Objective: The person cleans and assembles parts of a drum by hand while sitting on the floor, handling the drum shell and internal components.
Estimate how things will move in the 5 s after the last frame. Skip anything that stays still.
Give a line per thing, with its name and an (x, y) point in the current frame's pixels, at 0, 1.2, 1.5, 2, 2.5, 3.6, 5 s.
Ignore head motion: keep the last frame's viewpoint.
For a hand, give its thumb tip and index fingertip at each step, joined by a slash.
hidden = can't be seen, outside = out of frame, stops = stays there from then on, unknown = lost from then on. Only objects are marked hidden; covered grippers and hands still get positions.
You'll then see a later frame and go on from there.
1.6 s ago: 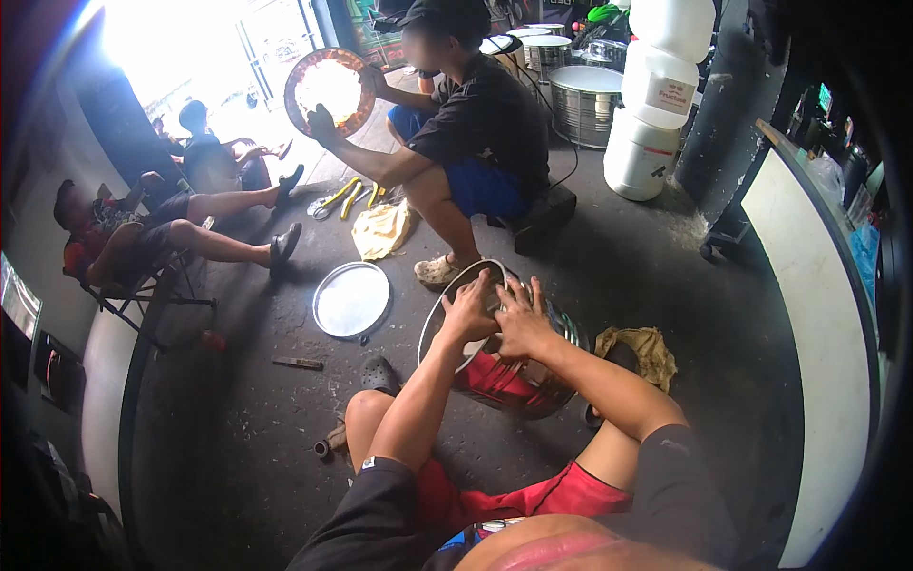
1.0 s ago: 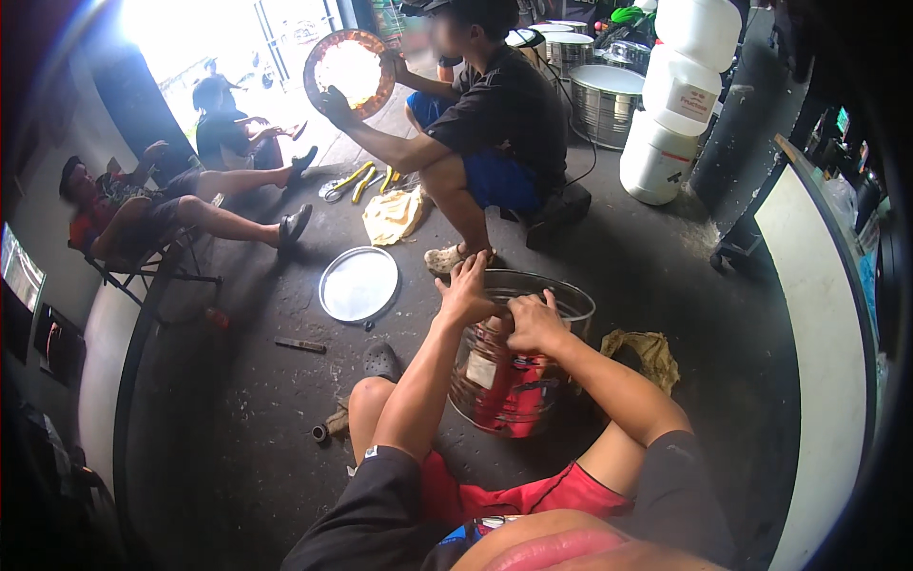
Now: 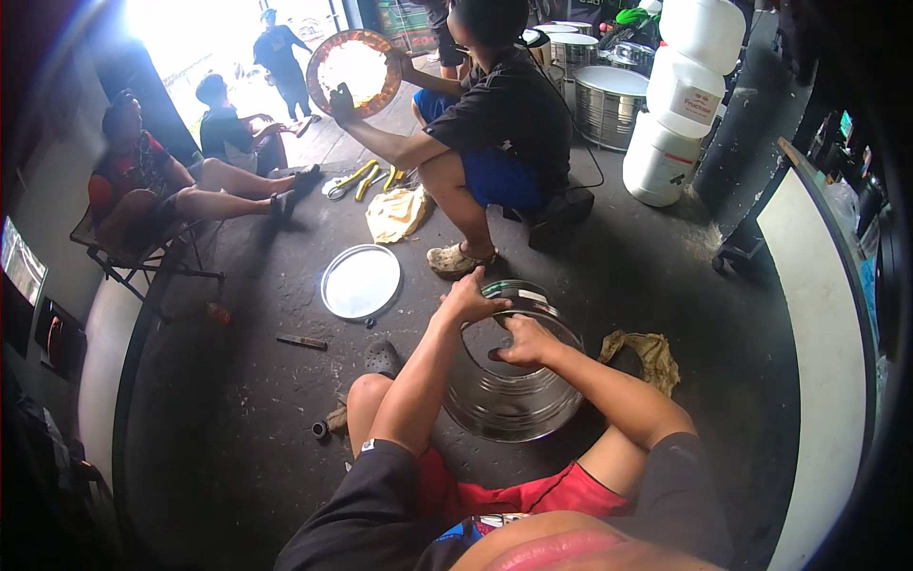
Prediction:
chrome drum shell: (514, 363) (528, 366) (520, 345) stops
left hand: (507, 306)/(478, 265) (506, 309)/(512, 283) (513, 313)/(507, 286) (522, 309)/(496, 271) (526, 324)/(508, 277) (525, 324)/(508, 278) (516, 321)/(492, 271)
right hand: (492, 356)/(500, 327) (508, 341)/(508, 322) (507, 343)/(514, 336) (525, 304)/(528, 307) (548, 283)/(549, 287) (537, 301)/(541, 298) (528, 311)/(528, 297)

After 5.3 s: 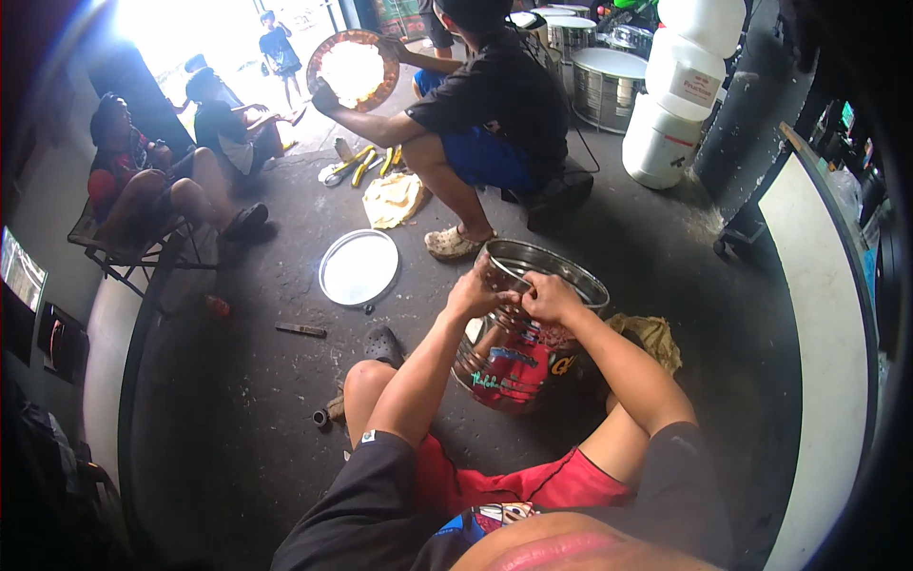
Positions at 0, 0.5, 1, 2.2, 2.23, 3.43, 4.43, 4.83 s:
left hand: (519, 299)/(486, 250) (500, 308)/(483, 284) (503, 277)/(486, 277) (528, 287)/(499, 265) (532, 288)/(503, 267) (507, 262)/(503, 266) stops
right hand: (524, 294)/(523, 282) (538, 285)/(542, 283) (528, 292)/(543, 287) (539, 283)/(558, 283) (541, 284)/(561, 283) (531, 282)/(548, 275) stops

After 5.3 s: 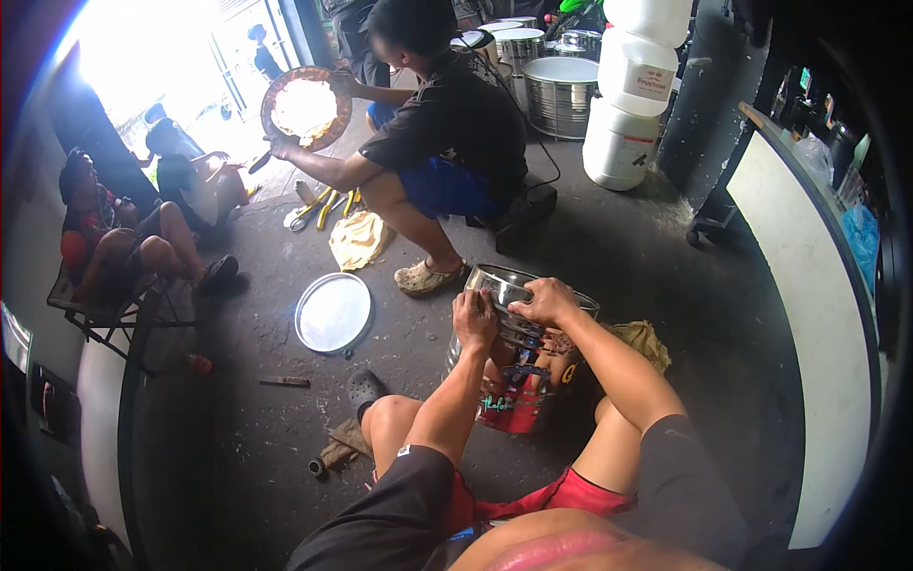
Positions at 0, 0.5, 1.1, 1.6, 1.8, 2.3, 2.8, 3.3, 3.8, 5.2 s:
left hand: (484, 290)/(481, 297) (486, 291)/(481, 298) (489, 291)/(483, 299) (488, 291)/(484, 298) (488, 292)/(484, 299) (488, 294)/(482, 301) (475, 298)/(471, 298) (468, 319)/(465, 315) (463, 318)/(459, 316) (480, 314)/(470, 296)
right hand: (509, 309)/(524, 297) (511, 308)/(524, 296) (513, 307)/(529, 292) (514, 309)/(530, 296) (514, 309)/(531, 295) (513, 308)/(533, 297) (505, 311)/(526, 302) (498, 330)/(518, 322) (497, 331)/(516, 323) (506, 324)/(524, 317)

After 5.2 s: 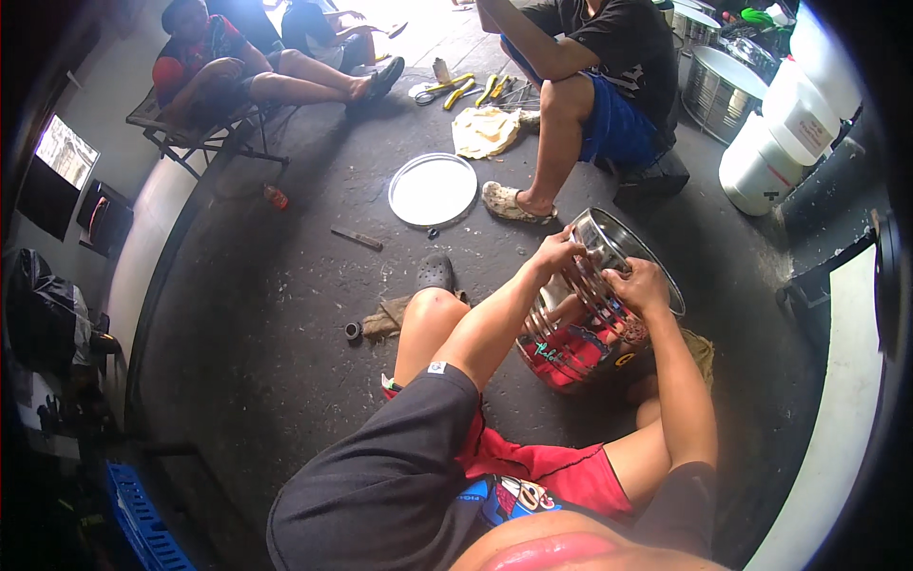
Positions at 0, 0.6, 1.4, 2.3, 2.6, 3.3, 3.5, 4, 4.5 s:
left hand: (582, 252)/(578, 230) (593, 247)/(585, 232) (587, 255)/(578, 243) (579, 254)/(571, 243) (586, 254)/(582, 261) (582, 256)/(578, 255) (580, 253)/(580, 260) (585, 255)/(582, 261) (582, 260)/(573, 252)

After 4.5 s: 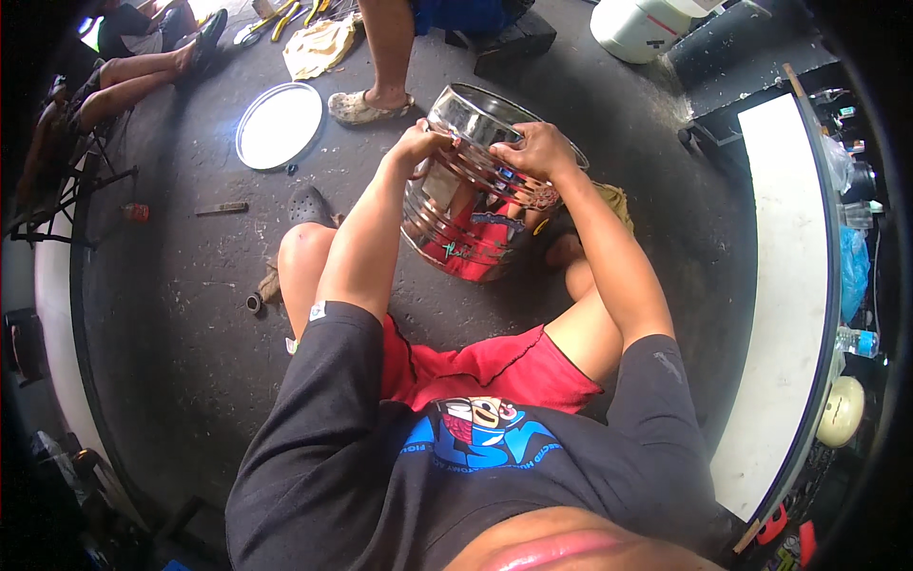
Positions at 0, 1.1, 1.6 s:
left hand: (455, 138)/(444, 133) (452, 145)/(450, 95) (459, 146)/(453, 97)

